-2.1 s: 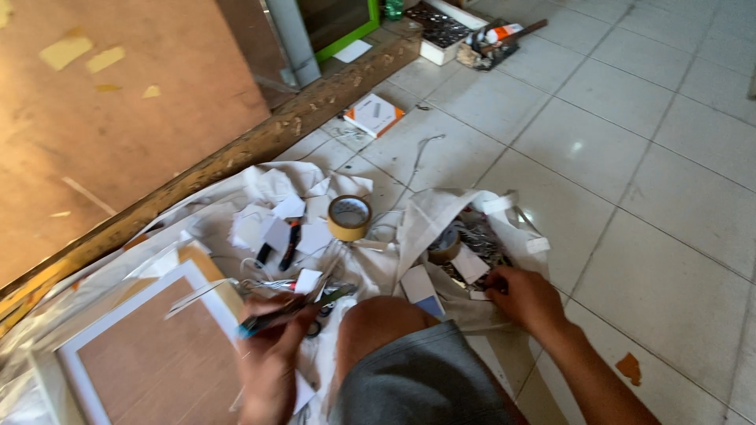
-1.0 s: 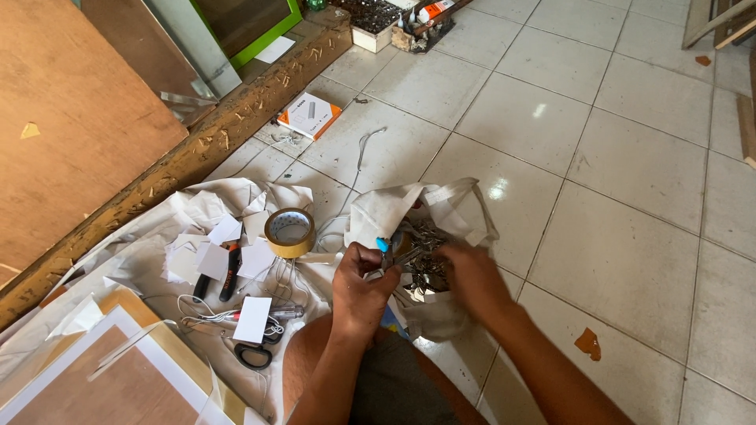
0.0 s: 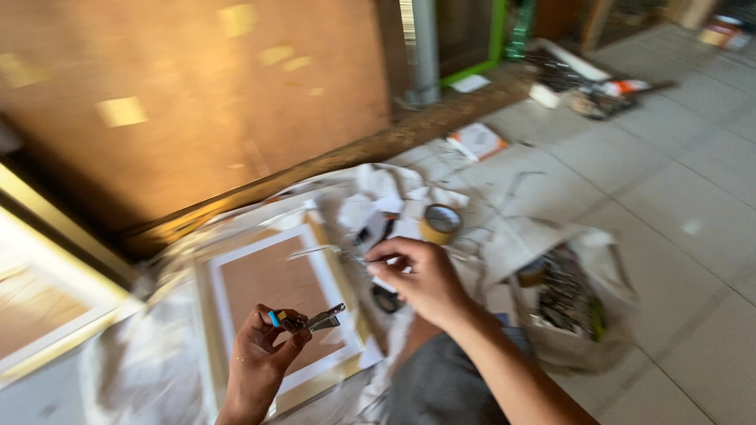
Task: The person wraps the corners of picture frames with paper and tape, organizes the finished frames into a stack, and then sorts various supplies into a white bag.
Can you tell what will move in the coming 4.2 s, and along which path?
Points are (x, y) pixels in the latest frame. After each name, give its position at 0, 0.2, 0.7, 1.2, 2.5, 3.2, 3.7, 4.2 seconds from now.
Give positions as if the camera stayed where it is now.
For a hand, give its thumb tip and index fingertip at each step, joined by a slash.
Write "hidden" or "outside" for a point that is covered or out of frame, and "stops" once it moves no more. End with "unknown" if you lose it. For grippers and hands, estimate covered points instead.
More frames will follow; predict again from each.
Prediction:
small blue and metal stapler: (302, 321) (225, 356) (232, 354) (233, 353) (235, 352) (239, 355) (279, 317) (347, 271)
strip of staples: (361, 259) (238, 334) (256, 347) (255, 347) (258, 339) hidden hidden hidden
left hand: (307, 334)/(286, 333) (250, 365)/(231, 358) (247, 361)/(224, 367) (247, 360)/(227, 363) (242, 357)/(226, 360) (248, 358)/(234, 356) (271, 358)/(256, 327) (196, 338)/(200, 339)
right hand: (371, 270)/(367, 260) (243, 337)/(239, 332) (261, 350)/(254, 342) (262, 349)/(255, 346) (298, 313)/(290, 317) (272, 326)/(274, 319) (270, 326)/(282, 339) (328, 257)/(333, 264)

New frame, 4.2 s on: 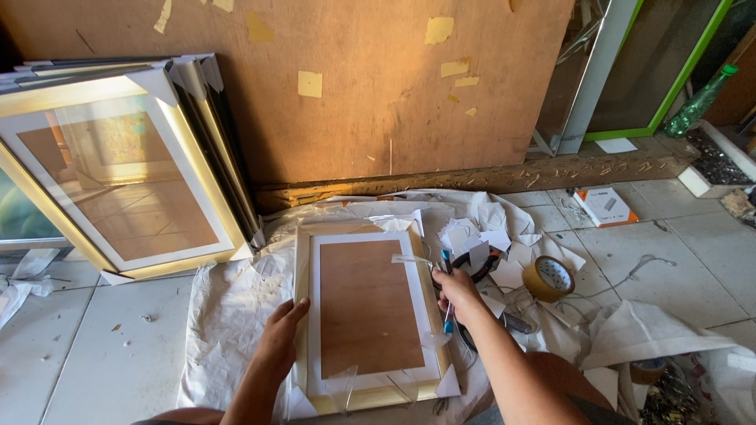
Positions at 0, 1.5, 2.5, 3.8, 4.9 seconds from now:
gold picture frame with white mat: (367, 309) (377, 302) (371, 392) outside (383, 319)
small blue and metal stapler: (448, 289) (506, 226) (533, 238) outside (545, 262)
clear plastic film strips: (411, 260) (437, 300) (471, 365) outside (433, 280)
left hand: (306, 300)/(299, 301) (492, 233)/(496, 232) (530, 324)/(515, 307) outside (294, 272)/(164, 270)
right hand: (434, 269)/(435, 278) (472, 230)/(475, 224) (536, 235)/(513, 208) outside (509, 244)/(502, 222)

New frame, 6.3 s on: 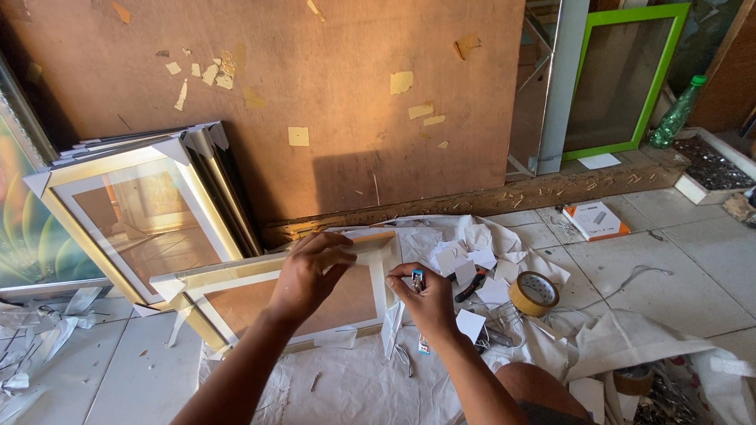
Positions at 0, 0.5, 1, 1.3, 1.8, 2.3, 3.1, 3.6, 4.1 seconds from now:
gold picture frame with white mat: (283, 301) (280, 300) (279, 298) (277, 293) (271, 292) (278, 290) (290, 292) (281, 294) (279, 295)
small blue and metal stapler: (418, 283) (412, 291) (505, 274) (504, 288) (505, 296) (504, 252) (432, 254) (398, 271) (408, 266)
white paper card: hidden hidden hidden hidden (491, 290) (481, 217) (388, 238) stops
clear plastic film strips: (390, 319) (389, 319) (390, 305) (389, 303) (383, 301) (386, 300) (397, 303) (381, 292) (381, 294)
left hand: (351, 262)/(355, 262) (390, 234)/(372, 224) (387, 257)/(367, 255) (386, 251)/(368, 249) (384, 257)/(368, 259) (379, 255)/(367, 246) (383, 246)/(374, 235) (386, 235)/(372, 233) (389, 237)/(367, 240)
right hand: (391, 280)/(393, 274) (384, 303)/(385, 289) (499, 284)/(500, 279) (493, 301)/(508, 285) (487, 303)/(508, 296) (485, 234)/(479, 238) (397, 247)/(404, 240) (390, 260)/(399, 232) (395, 255)/(402, 237)

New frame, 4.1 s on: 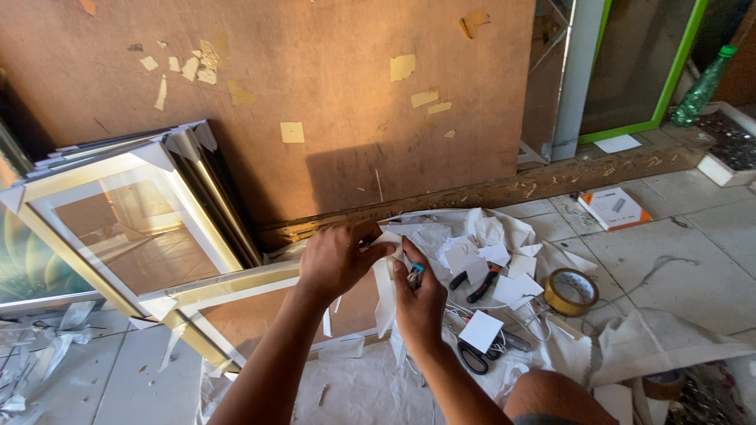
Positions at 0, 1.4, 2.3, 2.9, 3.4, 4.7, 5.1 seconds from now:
gold picture frame with white mat: (274, 316) outside (234, 384) (255, 327) (265, 318) (242, 410) (251, 424)
small blue and metal stapler: (415, 275) (411, 416) (422, 350) (412, 258) (396, 276) (390, 376) (394, 415)
white paper card: (390, 241) outside (398, 350) (384, 278) hidden (398, 382) outside
clear plastic film strips: (386, 309) outside outside (370, 334) (376, 330) outside outside
left hand: (392, 246)/(368, 249) outside/(405, 415) (384, 363)/(374, 371) (374, 276)/(371, 277) (381, 267)/(372, 248) (399, 398)/(380, 375) outside/(382, 421)
right hand: (400, 264)/(406, 242) outside/(404, 389) (412, 361)/(401, 338) (396, 271)/(396, 269) (387, 274)/(384, 256) (397, 397)/(378, 357) outside/(390, 398)

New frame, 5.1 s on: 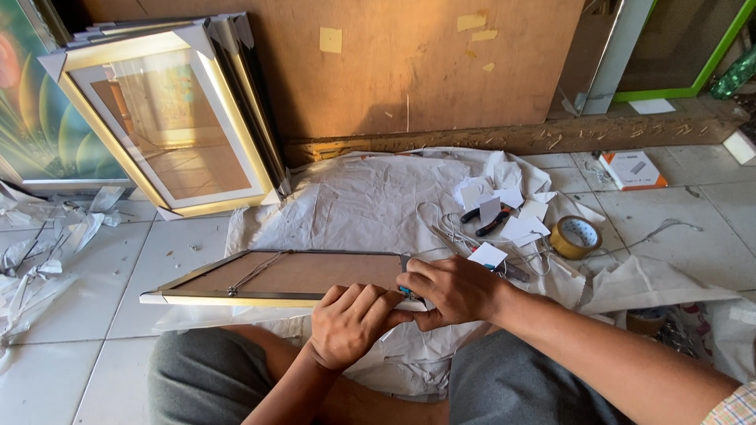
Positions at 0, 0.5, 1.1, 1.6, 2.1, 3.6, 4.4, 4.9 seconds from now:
gold picture frame with white mat: (283, 280) (282, 274) (306, 203) (356, 228) (370, 250) (363, 242) stops
small blue and metal stapler: (408, 290) (406, 286) (424, 232) (478, 266) stops
white paper card: (411, 306) (410, 300) (407, 166) (442, 165) (434, 189) (422, 182) stops
clear plastic film strips: (207, 319) (212, 313) (393, 226) (443, 203) (444, 237) (340, 251) (323, 205) (333, 225)
left hand: (414, 316)/(396, 294) (415, 310)/(392, 290) (213, 170)/(180, 160) (266, 243)/(268, 254) (286, 271)/(285, 272) (338, 243)/(342, 238) (318, 244)/(345, 222) (298, 162)/(310, 160)
right hand: (404, 314)/(402, 284) (407, 320)/(401, 282) (411, 235)/(412, 214) (440, 227)/(442, 242) (452, 242)/(453, 254) (352, 226)/(354, 231) (353, 178)/(339, 185) (340, 266)/(338, 274)

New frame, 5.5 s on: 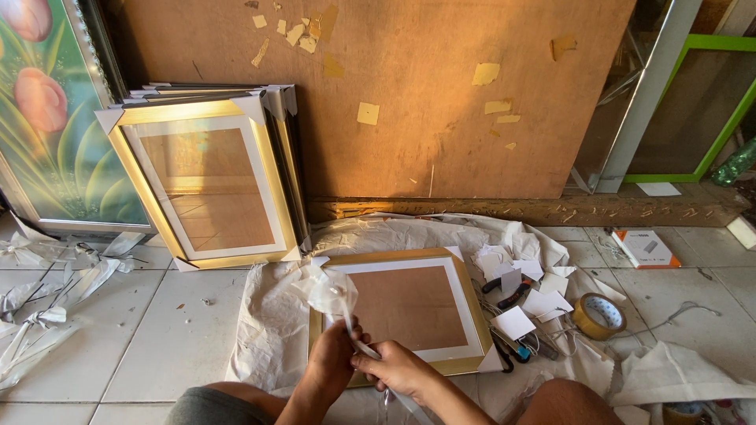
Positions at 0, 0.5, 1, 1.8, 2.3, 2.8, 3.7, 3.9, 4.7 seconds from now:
clear plastic film strips: (339, 305) (330, 308) (360, 343) (385, 331) (377, 333) (376, 322) (385, 331) (397, 319) (389, 336)
left hand: (353, 323)/(353, 325) (292, 315)/(287, 326) (370, 374)/(372, 381) (385, 334)/(388, 330) (374, 325)/(367, 330) (382, 330)/(382, 334) (379, 330)/(373, 328) (363, 322)/(362, 320) (369, 316)/(374, 317)
right hand: (351, 359)/(351, 361) (364, 355)/(358, 346) (361, 354)/(356, 338) (386, 313)/(391, 322) (370, 335)/(363, 324) (394, 320)/(394, 334) (382, 333)/(382, 321) (400, 320)/(401, 315) (407, 299)/(408, 315)

